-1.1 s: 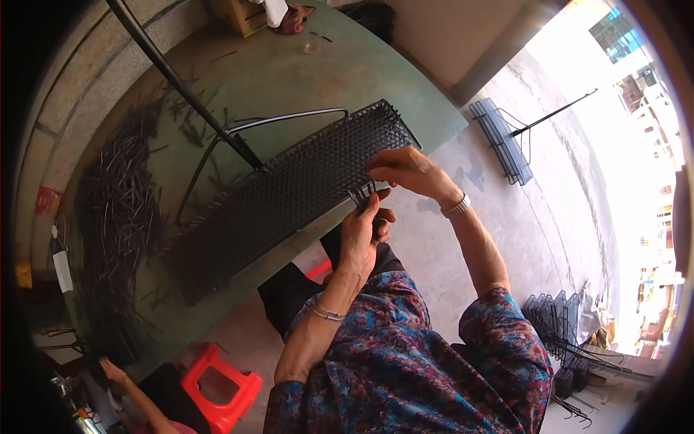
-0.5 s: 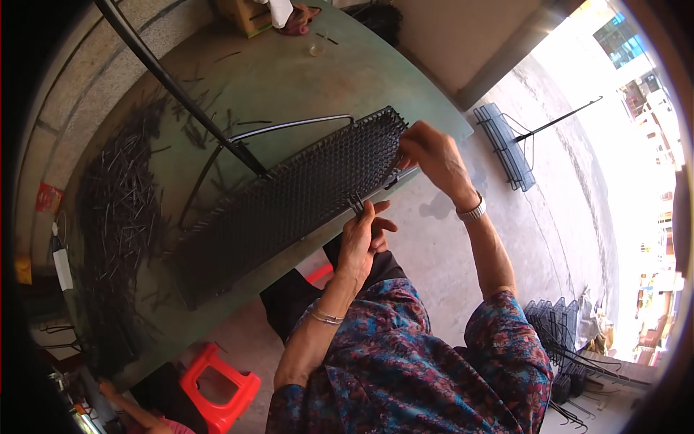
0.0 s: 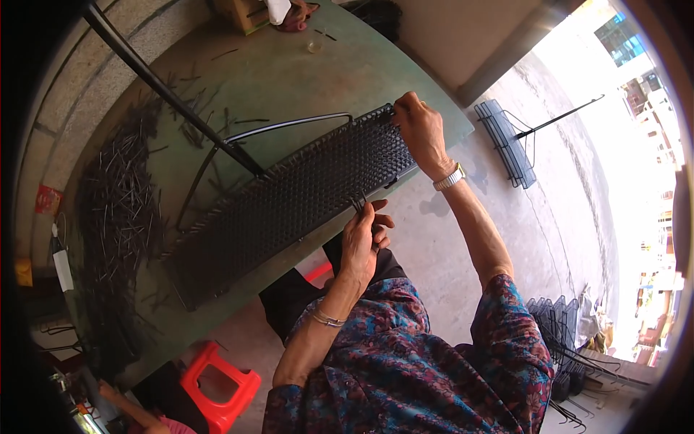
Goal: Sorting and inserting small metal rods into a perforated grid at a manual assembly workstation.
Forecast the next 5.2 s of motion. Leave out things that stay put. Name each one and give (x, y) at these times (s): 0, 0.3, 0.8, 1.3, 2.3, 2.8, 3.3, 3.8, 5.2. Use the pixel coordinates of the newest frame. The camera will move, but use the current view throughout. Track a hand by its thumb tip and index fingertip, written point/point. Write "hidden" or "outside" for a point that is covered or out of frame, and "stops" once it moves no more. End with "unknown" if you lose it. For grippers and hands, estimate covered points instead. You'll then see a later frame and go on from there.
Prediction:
bunch of small black metal rods: (358, 203) (364, 200) (365, 193) (371, 201) (369, 199) (372, 200) (380, 200) (390, 200) hidden
small black metal rod: hidden hidden hidden hidden (402, 122) (391, 113) hidden hidden hidden
left hand: (369, 201)/(385, 205) (374, 199)/(391, 204) (371, 196)/(391, 199) (378, 198)/(398, 203) (373, 201)/(391, 211) (377, 202)/(395, 209) (386, 203)/(401, 205) (392, 205)/(400, 206) (269, 247)/(289, 237)
right hand: (399, 107)/(401, 104) (387, 104)/(388, 101) (390, 111)/(392, 105) (375, 191)/(373, 192) (418, 113)/(419, 112) (394, 115)/(393, 109) (386, 194)/(381, 192) (404, 180)/(398, 180) (408, 127)/(413, 115)

